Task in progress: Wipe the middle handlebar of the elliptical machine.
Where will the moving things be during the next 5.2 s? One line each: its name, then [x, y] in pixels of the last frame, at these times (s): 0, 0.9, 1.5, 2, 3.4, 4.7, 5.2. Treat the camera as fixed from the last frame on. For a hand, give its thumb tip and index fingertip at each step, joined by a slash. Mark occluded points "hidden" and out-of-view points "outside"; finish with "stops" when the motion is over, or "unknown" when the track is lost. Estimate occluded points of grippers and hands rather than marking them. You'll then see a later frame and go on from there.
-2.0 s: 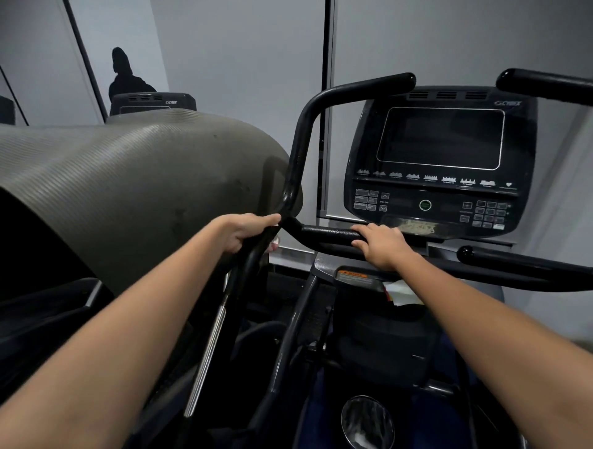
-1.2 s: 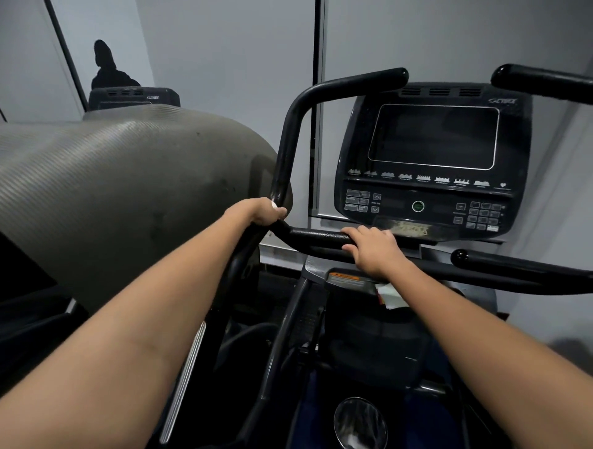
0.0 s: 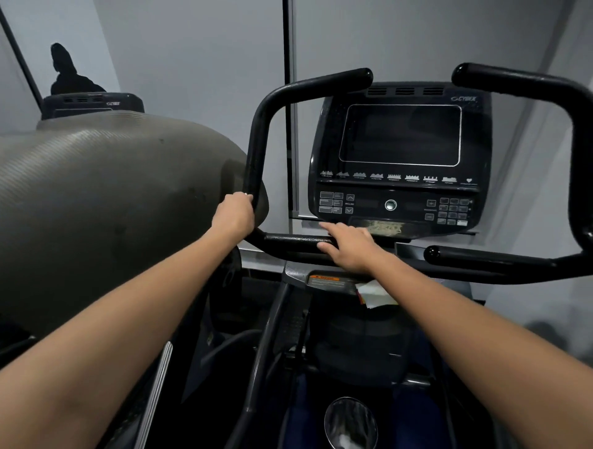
white cleaning wipe: [240, 193] [345, 249] [312, 239] hidden hidden [363, 248] [377, 251]
left hand: [243, 207]/[244, 207] [345, 233]/[339, 246] [354, 233]/[347, 250] [331, 230]/[319, 236] [311, 231]/[298, 241] [361, 260]/[365, 255] [379, 252]/[377, 243]
right hand: [320, 242]/[320, 222] [478, 246]/[471, 250] [476, 243]/[469, 257] [473, 243]/[470, 259] [474, 240]/[479, 265] stops

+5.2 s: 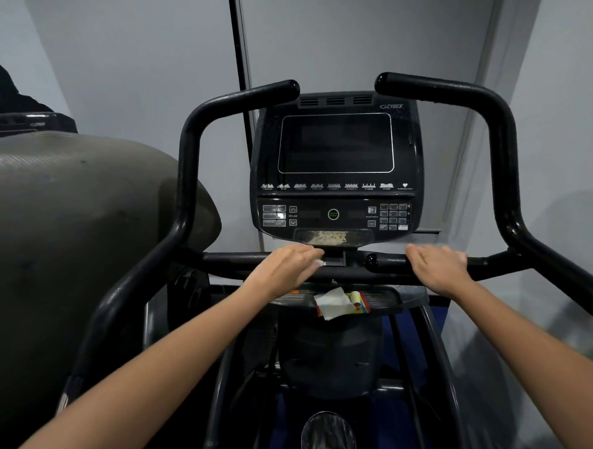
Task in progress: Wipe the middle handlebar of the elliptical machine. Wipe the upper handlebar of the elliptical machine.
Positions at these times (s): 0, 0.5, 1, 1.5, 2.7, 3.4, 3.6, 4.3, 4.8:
white cleaning wipe: [319, 263] [308, 260] [249, 259] [269, 257] [311, 254] [290, 248] [261, 218] [213, 41] [296, 76]
left hand: [319, 264]/[320, 255] [303, 244]/[291, 255] [239, 251]/[239, 250] [267, 257]/[260, 262] [304, 245]/[303, 255] [280, 244]/[275, 261] [248, 208]/[267, 226] [194, 27]/[213, 55] [286, 59]/[298, 82]
right hand: [412, 244]/[422, 270] [412, 243]/[417, 266] [412, 244]/[422, 270] [413, 244]/[422, 268] [414, 244]/[423, 269] [415, 246]/[422, 268] [384, 226]/[380, 245] [296, 57]/[294, 77] [368, 44]/[371, 66]

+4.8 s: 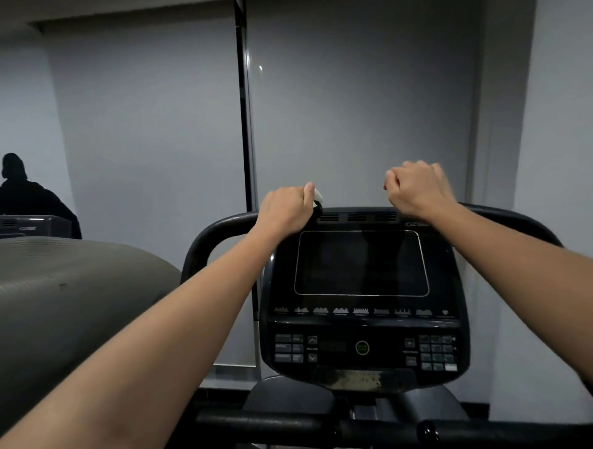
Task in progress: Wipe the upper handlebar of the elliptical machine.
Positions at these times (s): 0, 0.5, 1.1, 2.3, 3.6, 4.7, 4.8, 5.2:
white cleaning wipe: [317, 196] [266, 213] [268, 217] [268, 216] [300, 211] [250, 214] [291, 208] [259, 218]
left hand: [308, 182]/[318, 200] [254, 203]/[248, 224] [263, 229]/[264, 203] [268, 231]/[254, 219] [298, 224]/[285, 212] [243, 209]/[237, 233] [277, 202]/[271, 213] [253, 210]/[246, 226]
right hand: [392, 170]/[394, 187] [411, 187]/[413, 202] [440, 227]/[436, 206] [435, 223]/[437, 202] [448, 223]/[440, 197] stops

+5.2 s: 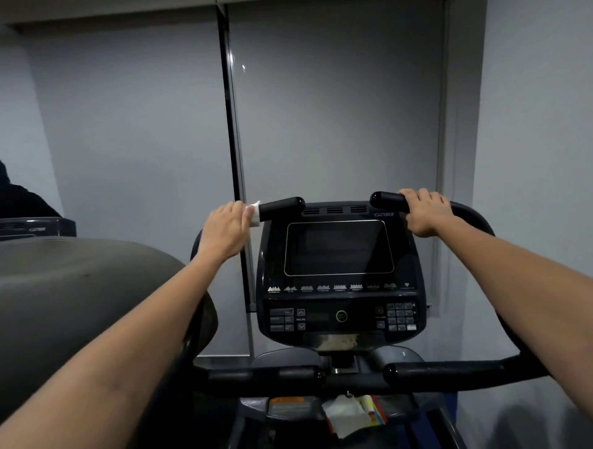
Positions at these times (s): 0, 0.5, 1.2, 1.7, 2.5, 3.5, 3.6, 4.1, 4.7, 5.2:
white cleaning wipe: [254, 213] [293, 200] [290, 202] [287, 205] [306, 203] [310, 204] [301, 203] [239, 215] [296, 204] [233, 217]
left hand: [248, 206]/[242, 220] [282, 195]/[277, 207] [239, 214]/[240, 232] [282, 211]/[274, 210] [294, 214]/[296, 201] [292, 213]/[297, 202] [293, 214]/[289, 204] [235, 227]/[228, 217] [292, 215]/[284, 204] [234, 229]/[222, 224]
right hand: [405, 211]/[404, 190] [407, 214]/[403, 190] [405, 212]/[403, 190] [404, 211]/[403, 190] [402, 211]/[402, 191] [403, 211]/[402, 191] [403, 211]/[402, 191] [403, 211]/[402, 191] [402, 212]/[402, 191] [320, 185]/[315, 177]

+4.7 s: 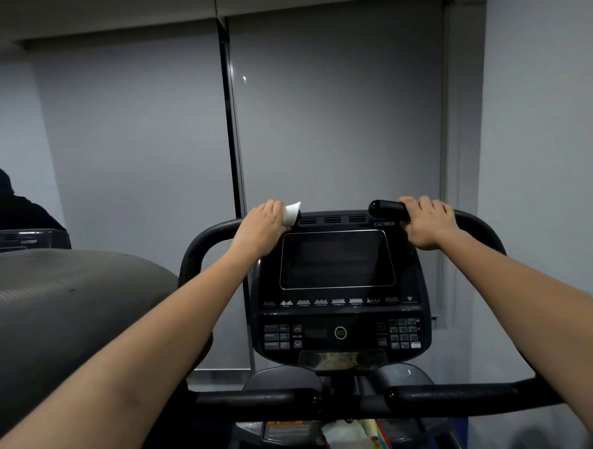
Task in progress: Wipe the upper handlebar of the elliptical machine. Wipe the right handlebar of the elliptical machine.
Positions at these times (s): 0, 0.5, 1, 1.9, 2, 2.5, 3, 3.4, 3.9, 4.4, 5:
white cleaning wipe: [291, 214] [226, 228] [189, 275] [191, 278] [193, 257] [177, 317] [194, 266] [187, 271] [177, 341] [193, 249] [182, 313]
left hand: [287, 226]/[278, 215] [227, 240]/[214, 235] [201, 281]/[191, 291] [178, 265]/[203, 281] [189, 251]/[207, 255] [185, 315]/[191, 333] [178, 251]/[203, 274] [195, 274]/[188, 285] [185, 347]/[164, 349] [205, 259]/[187, 257] [194, 322]/[176, 327]
right hand: [403, 222]/[402, 199] [315, 194]/[311, 186] [224, 219]/[229, 224] [205, 230]/[216, 226] [208, 230]/[217, 227] [202, 230]/[215, 228] [206, 224]/[213, 224] [211, 219]/[217, 222] stops

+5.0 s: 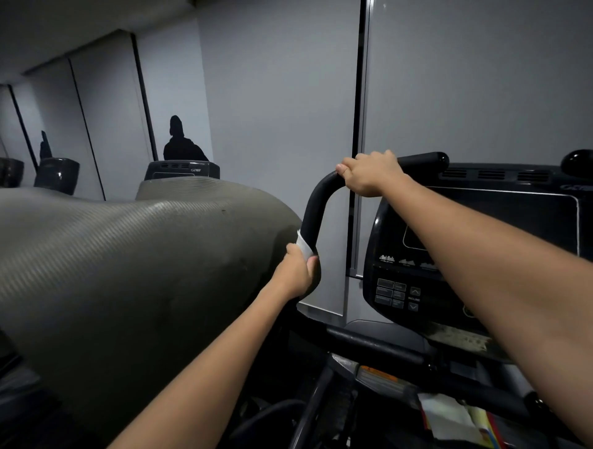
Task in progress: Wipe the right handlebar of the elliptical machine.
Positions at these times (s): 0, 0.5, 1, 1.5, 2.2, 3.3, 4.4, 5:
white cleaning wipe: [304, 247] [301, 244] [319, 193] [299, 268] [299, 267] [294, 279] [307, 234] [362, 169]
left hand: [314, 257]/[298, 258] [312, 259]/[297, 257] [332, 202]/[317, 203] [310, 278]/[289, 273] [310, 276]/[290, 275] [304, 295]/[281, 283] [321, 242]/[306, 245] [361, 181]/[351, 171]
right hand: [342, 163]/[345, 165] [345, 163]/[345, 165] [344, 162]/[346, 164] [342, 163]/[345, 164] [343, 162]/[346, 164] [344, 163]/[347, 163] [345, 163]/[346, 164] [405, 139]/[406, 160]

